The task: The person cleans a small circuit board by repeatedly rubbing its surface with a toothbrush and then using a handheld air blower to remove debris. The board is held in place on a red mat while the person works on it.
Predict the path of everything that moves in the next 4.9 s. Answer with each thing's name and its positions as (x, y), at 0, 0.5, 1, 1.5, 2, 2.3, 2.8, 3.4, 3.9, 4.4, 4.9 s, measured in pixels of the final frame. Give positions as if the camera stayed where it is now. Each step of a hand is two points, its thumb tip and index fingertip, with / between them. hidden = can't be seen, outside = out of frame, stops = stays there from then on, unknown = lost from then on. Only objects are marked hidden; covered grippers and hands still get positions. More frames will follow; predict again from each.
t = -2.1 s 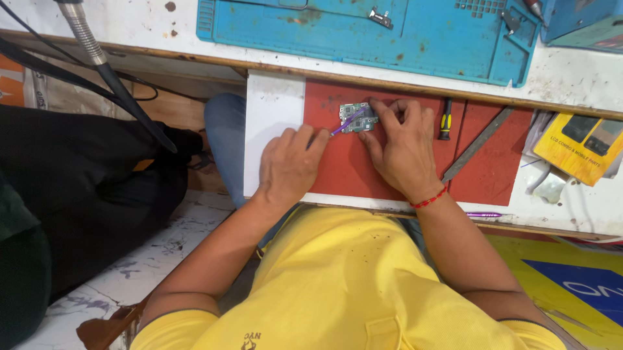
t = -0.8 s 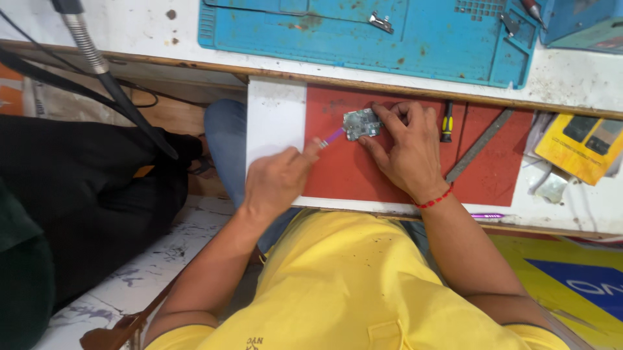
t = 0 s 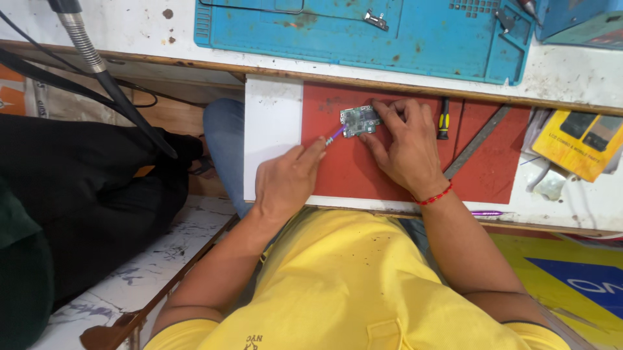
purple toothbrush: (330, 140) (332, 136) (335, 143) (336, 148) (333, 147) (326, 137) (339, 146) (387, 140) (376, 138) (369, 146) (372, 142)
left hand: (322, 157)/(324, 141) (324, 154)/(324, 138) (323, 160)/(325, 145) (325, 161)/(326, 146) (325, 162)/(325, 150) (320, 154)/(318, 140) (326, 160)/(333, 173) (356, 145)/(342, 105) (358, 141)/(343, 110) (356, 144)/(340, 117) (356, 143)/(341, 118)
right hand: (365, 136)/(374, 101) (366, 139)/(373, 104) (364, 137)/(375, 103) (367, 135)/(374, 102) (369, 135)/(374, 102) (369, 135)/(376, 103) (347, 173)/(340, 157) (397, 156)/(389, 129) (397, 162)/(375, 135) (391, 165)/(369, 141) (399, 167)/(374, 138)

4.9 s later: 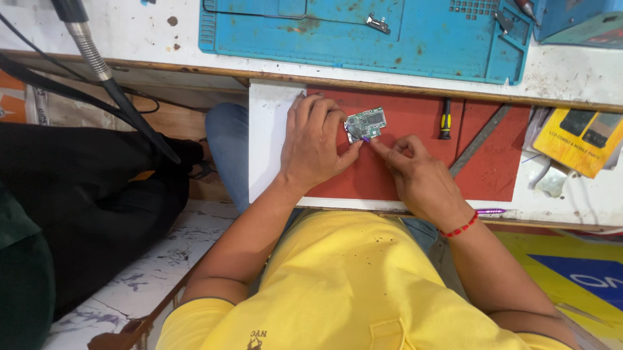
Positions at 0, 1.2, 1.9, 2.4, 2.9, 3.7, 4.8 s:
purple toothbrush: (371, 143) (376, 137) (378, 137) (380, 139) (382, 136) (364, 149) (378, 136)

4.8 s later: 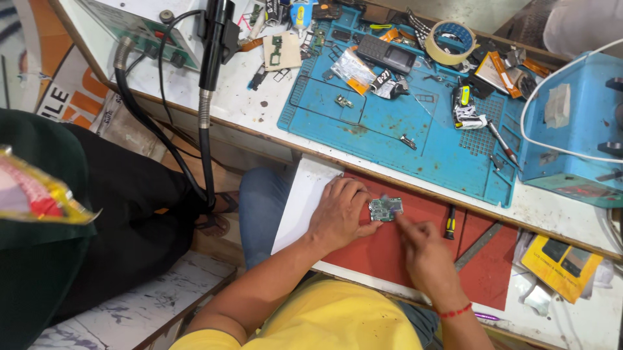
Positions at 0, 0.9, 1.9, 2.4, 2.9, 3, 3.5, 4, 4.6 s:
purple toothbrush: (397, 216) (387, 222) (390, 225) (385, 201) (390, 216) (385, 200) (394, 214) (390, 218) (402, 212)
left hand: (377, 226)/(367, 199) (377, 220)/(371, 193) (377, 218)/(369, 189) (377, 218)/(372, 190) (377, 216)/(370, 187) (375, 220)/(370, 192) (376, 217)/(370, 194) (378, 212)/(370, 191) (374, 222)/(366, 197)
right hand: (406, 240)/(399, 216) (403, 248)/(390, 220) (407, 251)/(391, 220) (401, 242)/(389, 213) (400, 241)/(387, 208) (401, 237)/(386, 208) (415, 242)/(394, 215) (410, 245)/(393, 218) (413, 242)/(401, 214)

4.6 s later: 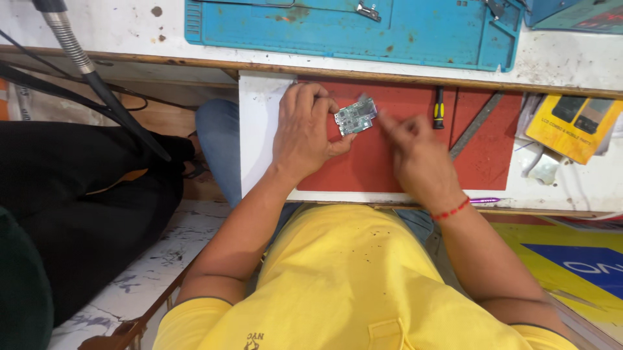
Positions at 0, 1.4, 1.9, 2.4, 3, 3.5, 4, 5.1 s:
purple toothbrush: (381, 116) (364, 132) (366, 132) (367, 135) (372, 128) (373, 125) (376, 119) (375, 117)
right hand: (398, 147)/(379, 118) (383, 151)/(366, 128) (389, 156)/(366, 127) (395, 159)/(368, 132) (393, 154)/(368, 125) (390, 150)/(371, 124) (394, 146)/(374, 119) (399, 145)/(378, 117)

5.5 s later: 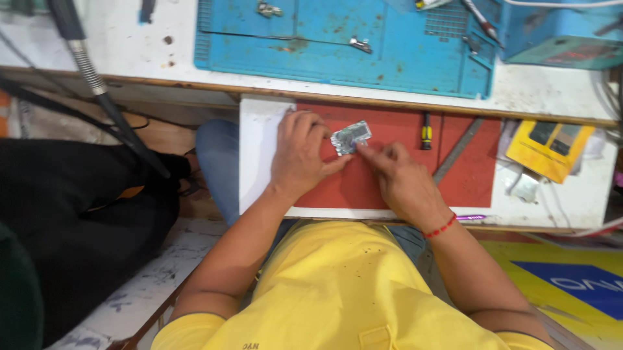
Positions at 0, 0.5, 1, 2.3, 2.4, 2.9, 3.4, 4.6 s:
purple toothbrush: (360, 148) (355, 150) (355, 148) (359, 151) (372, 136) (370, 138) (371, 126) (371, 129)
right hand: (383, 172)/(359, 146) (380, 175)/(356, 148) (375, 170)/(355, 146) (382, 176)/(360, 150) (386, 161)/(373, 136) (383, 161)/(372, 137) (388, 153)/(372, 129) (386, 158)/(372, 132)

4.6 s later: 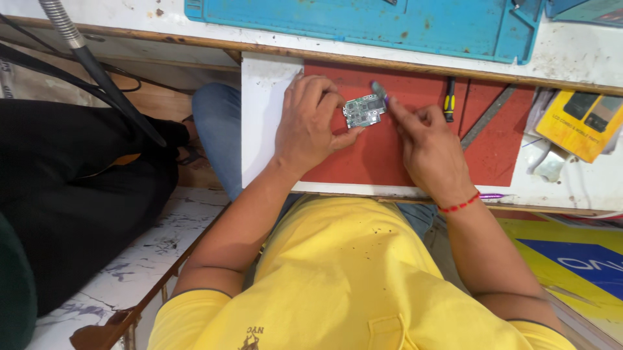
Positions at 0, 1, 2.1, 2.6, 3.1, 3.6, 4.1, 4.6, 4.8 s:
purple toothbrush: (389, 102) (387, 115) (387, 102) (384, 103) (372, 123) (382, 114) (375, 117) (367, 118) (368, 121)
left hand: (358, 131)/(340, 106) (355, 138)/(343, 109) (359, 128)/(344, 101) (356, 127)/(344, 97) stops
right hand: (403, 134)/(390, 105) (398, 143)/(386, 118) (403, 134)/(388, 101) (402, 140)/(385, 107) (394, 152)/(371, 117) (400, 143)/(379, 113) (396, 143)/(372, 114) (392, 145)/(369, 115) (396, 149)/(368, 117)

